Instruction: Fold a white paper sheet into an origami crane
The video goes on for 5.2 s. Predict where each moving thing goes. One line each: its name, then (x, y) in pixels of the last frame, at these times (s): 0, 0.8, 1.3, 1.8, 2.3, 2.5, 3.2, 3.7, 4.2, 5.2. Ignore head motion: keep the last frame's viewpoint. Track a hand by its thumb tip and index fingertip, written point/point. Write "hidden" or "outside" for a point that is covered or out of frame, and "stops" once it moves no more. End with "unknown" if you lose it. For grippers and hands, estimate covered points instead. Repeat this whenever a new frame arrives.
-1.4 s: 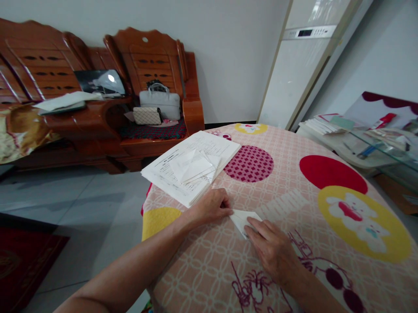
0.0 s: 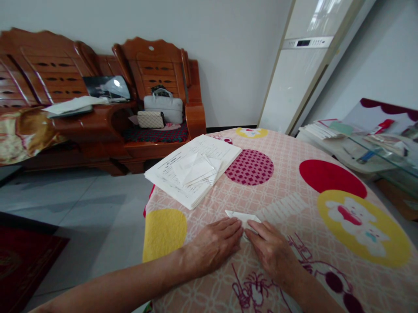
folded white origami paper: (246, 223) (245, 224) (249, 226) (249, 222) (258, 232) stops
left hand: (239, 247)/(245, 233) (220, 216)/(228, 210) (245, 255)/(250, 219) (244, 221)/(255, 213) (252, 238)/(263, 227) (253, 237)/(265, 229) (254, 239)/(267, 234) (255, 240)/(267, 234) (254, 240)/(267, 233) (248, 231)/(264, 227)
right hand: (254, 239)/(243, 231) (254, 238)/(244, 233) (252, 239)/(244, 237) (253, 237)/(245, 239) (274, 232)/(270, 235) (276, 240)/(276, 247) (278, 239)/(276, 243) (277, 242)/(276, 247) (274, 242)/(275, 248) (271, 238)/(272, 246)

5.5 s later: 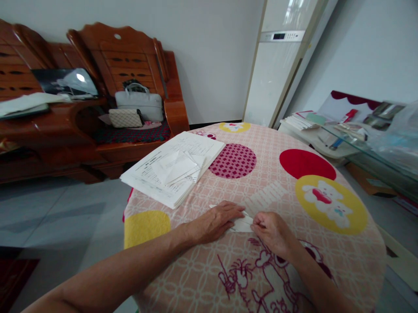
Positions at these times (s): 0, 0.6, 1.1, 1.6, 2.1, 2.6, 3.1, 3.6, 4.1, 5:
folded white origami paper: (241, 223) (242, 221) (243, 221) (243, 221) (243, 221) (244, 221) (243, 219) (235, 219) (232, 217) (246, 215)
left hand: (232, 223)/(246, 218) (230, 231)/(247, 234) (231, 230)/(247, 233) (229, 229)/(246, 233) (231, 230)/(246, 233) (230, 229)/(246, 233) (227, 226)/(246, 224) (222, 217)/(234, 210) (214, 197)/(216, 202) (231, 204)/(222, 207)
right hand: (255, 226)/(257, 233) (255, 224)/(255, 231) (259, 229)/(259, 229) (257, 219)/(261, 223) (270, 227)/(273, 233) (251, 212)/(255, 219) (256, 218)/(247, 217) (248, 245)/(240, 220) (247, 244)/(240, 221) (248, 205)/(246, 208)

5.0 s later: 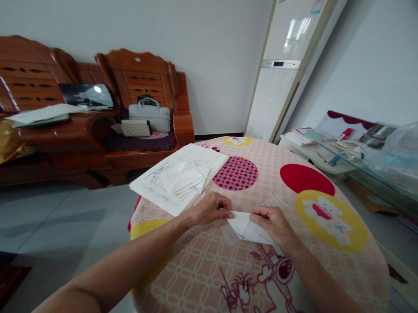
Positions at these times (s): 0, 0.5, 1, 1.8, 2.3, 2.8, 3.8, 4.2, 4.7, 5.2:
folded white origami paper: (248, 227) (247, 228) (251, 226) (249, 223) (245, 216) stops
left hand: (234, 216)/(225, 218) (242, 213)/(242, 216) (232, 211)/(233, 214) (237, 221)/(241, 211) (225, 208)/(228, 204) (237, 223)/(244, 220) (236, 220)/(236, 223) (237, 218)/(238, 218) (243, 221)/(242, 222) (240, 217)/(237, 219)
right hand: (250, 217)/(248, 220) (248, 215)/(251, 224) (253, 215)/(256, 223) (254, 223)/(249, 218) (261, 219)/(255, 206) (252, 226)/(246, 227) (254, 222)/(249, 229) (253, 219)/(250, 226) (253, 222)/(250, 228) (252, 218)/(252, 225)

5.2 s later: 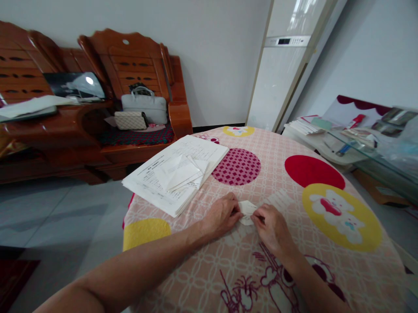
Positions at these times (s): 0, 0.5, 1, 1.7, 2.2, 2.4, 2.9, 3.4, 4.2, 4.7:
folded white origami paper: (246, 212) (247, 212) (246, 212) (248, 211) (251, 213) (247, 208) (243, 211) (245, 211) (247, 188) (248, 208)
left hand: (241, 214)/(238, 217) (242, 213)/(237, 216) (241, 212)/(238, 213) (242, 219)/(250, 223) (243, 222)/(249, 222) (241, 223)/(248, 221) (231, 220)/(234, 226) (242, 213)/(246, 196) (243, 197)/(241, 197) (252, 212)/(249, 213)
right hand: (255, 215)/(255, 222) (254, 214)/(255, 220) (254, 214)/(254, 219) (256, 216)/(254, 219) (263, 216)/(261, 217) (251, 215)/(249, 216) (252, 218)/(250, 218) (253, 218)/(253, 217) (257, 205)/(256, 210) (254, 206)/(253, 213)

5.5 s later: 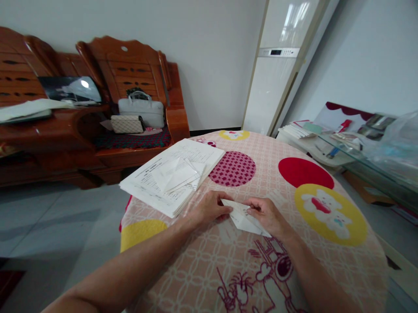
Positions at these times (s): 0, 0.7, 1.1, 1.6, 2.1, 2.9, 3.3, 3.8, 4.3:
left hand: (232, 211)/(233, 204) (224, 216)/(223, 204) (228, 220)/(239, 223) (234, 230)/(238, 226) (236, 227)/(238, 226) (234, 222)/(236, 223) (238, 226)/(240, 228) (233, 218)/(232, 221) (232, 218)/(229, 221)
right hand: (248, 211)/(240, 209) (242, 209)/(237, 203) (248, 217)/(238, 221) (245, 229)/(241, 230) (244, 229)/(242, 233) (248, 223)/(245, 231) (247, 225)/(244, 232) (247, 221)/(248, 229) (247, 221)/(248, 228)

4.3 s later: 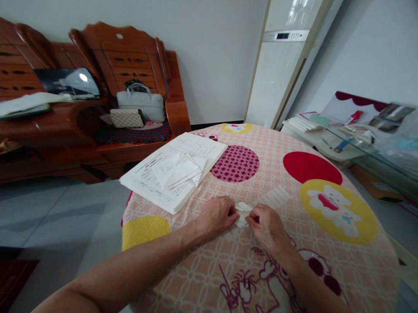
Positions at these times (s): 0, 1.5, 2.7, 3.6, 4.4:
folded white origami paper: (242, 215) (246, 214) (240, 214) (246, 207) (247, 217)
left hand: (235, 214)/(232, 217) (238, 225)/(239, 227) (239, 203)/(240, 200) (243, 208)/(235, 211) (243, 228)/(238, 227)
right hand: (250, 217)/(252, 224) (255, 218)/(252, 223) (254, 227)/(248, 235) (264, 207)/(262, 214) (253, 227)/(250, 233)

